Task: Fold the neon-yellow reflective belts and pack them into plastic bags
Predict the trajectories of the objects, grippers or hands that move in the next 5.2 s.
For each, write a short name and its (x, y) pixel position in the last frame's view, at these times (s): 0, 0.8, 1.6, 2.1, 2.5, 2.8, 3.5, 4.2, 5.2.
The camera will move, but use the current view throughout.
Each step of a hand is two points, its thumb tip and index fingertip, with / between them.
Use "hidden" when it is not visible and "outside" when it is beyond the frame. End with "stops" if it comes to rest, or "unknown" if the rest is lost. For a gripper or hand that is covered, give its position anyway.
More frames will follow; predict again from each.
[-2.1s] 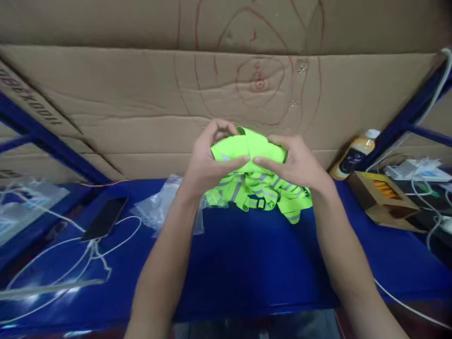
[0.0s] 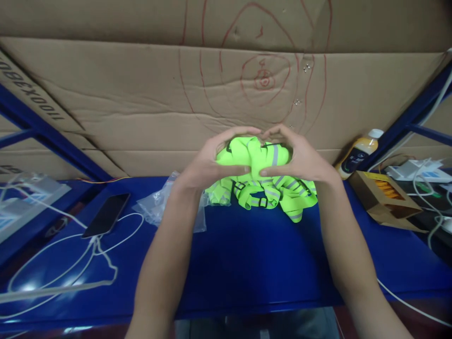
neon-yellow reflective belt: (253, 155) (252, 153) (252, 152) (252, 150) (245, 157) (243, 152) (252, 149) (259, 140) (262, 149)
left hand: (255, 176)/(259, 136) (253, 148)/(249, 152) (249, 133)/(233, 158) (249, 138)/(244, 152) (243, 158)/(243, 156) (253, 144)/(244, 150) (246, 130)/(242, 148) (247, 119)/(249, 134) unknown
right hand: (259, 178)/(257, 142) (253, 173)/(255, 155) (267, 121)/(270, 150) (253, 150)/(256, 157) (243, 166)/(249, 156) (243, 164)/(244, 147) (249, 151)/(255, 149) (249, 141)/(251, 124) (253, 142)/(262, 142)

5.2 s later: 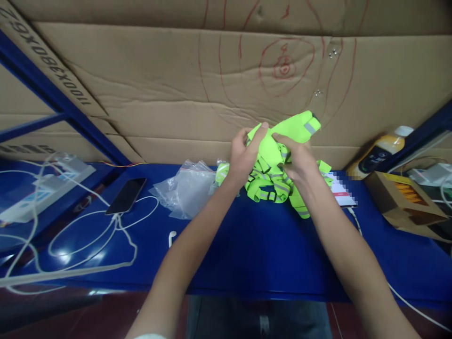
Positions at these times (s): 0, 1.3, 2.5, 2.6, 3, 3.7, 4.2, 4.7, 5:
neon-yellow reflective belt: (277, 141) (276, 141) (300, 131) (306, 134) (292, 171) (293, 181) (285, 181) (278, 166) (273, 164)
clear plastic bag: (189, 188) (189, 188) (216, 165) (226, 159) (251, 165) (252, 191) (251, 197) (243, 187) (247, 190)
right hand: (269, 133)/(278, 133) (279, 133)/(292, 114) (291, 137)/(292, 105) (299, 145)/(293, 115) (286, 174)/(273, 157) (281, 187)/(294, 183) (278, 183)/(280, 167) (280, 178)/(272, 140) (270, 174)/(270, 150)

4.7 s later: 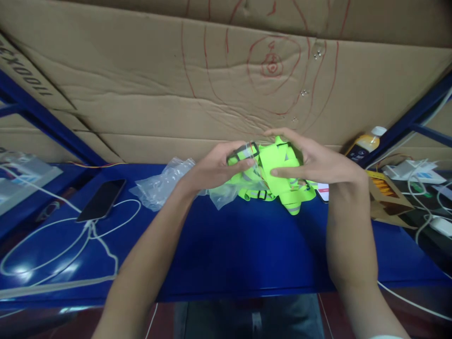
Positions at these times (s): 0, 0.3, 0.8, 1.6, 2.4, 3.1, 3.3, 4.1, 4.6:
neon-yellow reflective belt: (267, 165) (262, 163) (251, 156) (252, 158) (252, 162) (255, 159) (257, 161) (260, 159) (255, 166)
clear plastic bag: (232, 186) (237, 189) (233, 182) (240, 186) (237, 184) (234, 170) (240, 162) (241, 165) (247, 184)
left hand: (262, 166)/(257, 162) (266, 185)/(270, 158) (257, 175)/(255, 153) (261, 175)/(261, 162) (262, 171)/(257, 165) (265, 184)/(263, 152) (269, 188)/(264, 149) (269, 191)/(267, 148) (266, 172)/(264, 160)
right hand: (269, 176)/(261, 139) (260, 172)/(259, 148) (245, 161)/(245, 133) (261, 147)/(253, 140) (270, 152)/(250, 140) (268, 158)/(253, 153) (274, 176)/(250, 159) (280, 164)/(273, 145) (272, 163)/(269, 159)

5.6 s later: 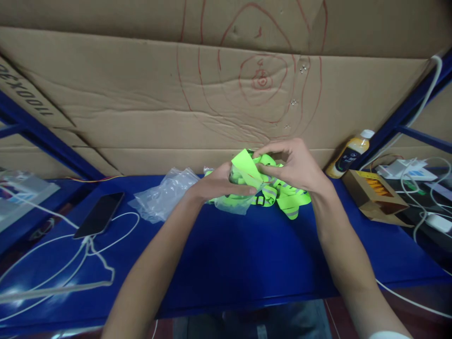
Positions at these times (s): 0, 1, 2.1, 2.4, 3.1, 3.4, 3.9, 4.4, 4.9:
neon-yellow reflective belt: (247, 174) (245, 182) (246, 193) (243, 195) (241, 193) (241, 191) (241, 183) (237, 176) (236, 181)
clear plastic bag: (237, 196) (235, 198) (245, 201) (241, 201) (241, 194) (241, 192) (239, 185) (237, 175) (236, 179)
left hand: (257, 193)/(261, 168) (265, 192)/(265, 171) (263, 173)/(259, 172) unknown
right hand: (258, 167)/(252, 163) (262, 174)/(246, 156) (257, 197)/(250, 182) (254, 188)/(250, 176) (255, 164)/(266, 176) (255, 163)/(270, 175) (252, 167)/(248, 173) (249, 157)/(246, 149) (239, 168)/(235, 171)

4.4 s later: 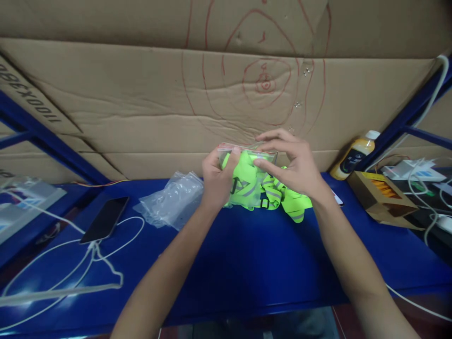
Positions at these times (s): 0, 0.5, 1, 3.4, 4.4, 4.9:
neon-yellow reflective belt: (244, 180) (242, 185) (246, 177) (203, 181) (211, 184) (207, 184)
clear plastic bag: (243, 179) (242, 184) (247, 176) (202, 183) (211, 186) (207, 185)
neon-yellow reflective belt: (270, 196) (270, 196) (270, 196) (270, 196) (260, 192) (274, 148)
left hand: (239, 146)/(243, 153) (241, 148)/(248, 159) (232, 145)/(237, 155) (203, 164)/(193, 168) (223, 178)/(201, 166) (268, 157)/(256, 136)
right hand: (255, 161)/(253, 153) (245, 172)/(241, 175) (249, 153)/(255, 155) (254, 181)/(251, 179) (244, 199)/(239, 184) (285, 115)/(285, 106)

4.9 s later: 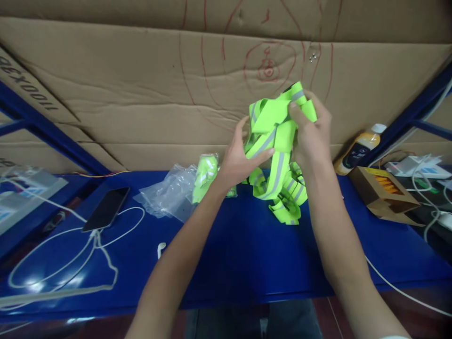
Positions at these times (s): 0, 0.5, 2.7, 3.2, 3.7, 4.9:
neon-yellow reflective belt: (275, 137) (261, 153) (242, 132) (276, 160) (254, 173) (256, 172)
left hand: (269, 148)/(258, 126) (273, 150)/(259, 114) (173, 90)/(208, 98) (270, 138)/(265, 120) (241, 139)/(253, 125) (238, 144)/(256, 127)
right hand: (288, 104)/(289, 94) (275, 113)/(276, 106) (277, 113)/(265, 124) (279, 115)/(273, 128) (301, 105)/(293, 113) (257, 146)/(256, 132)

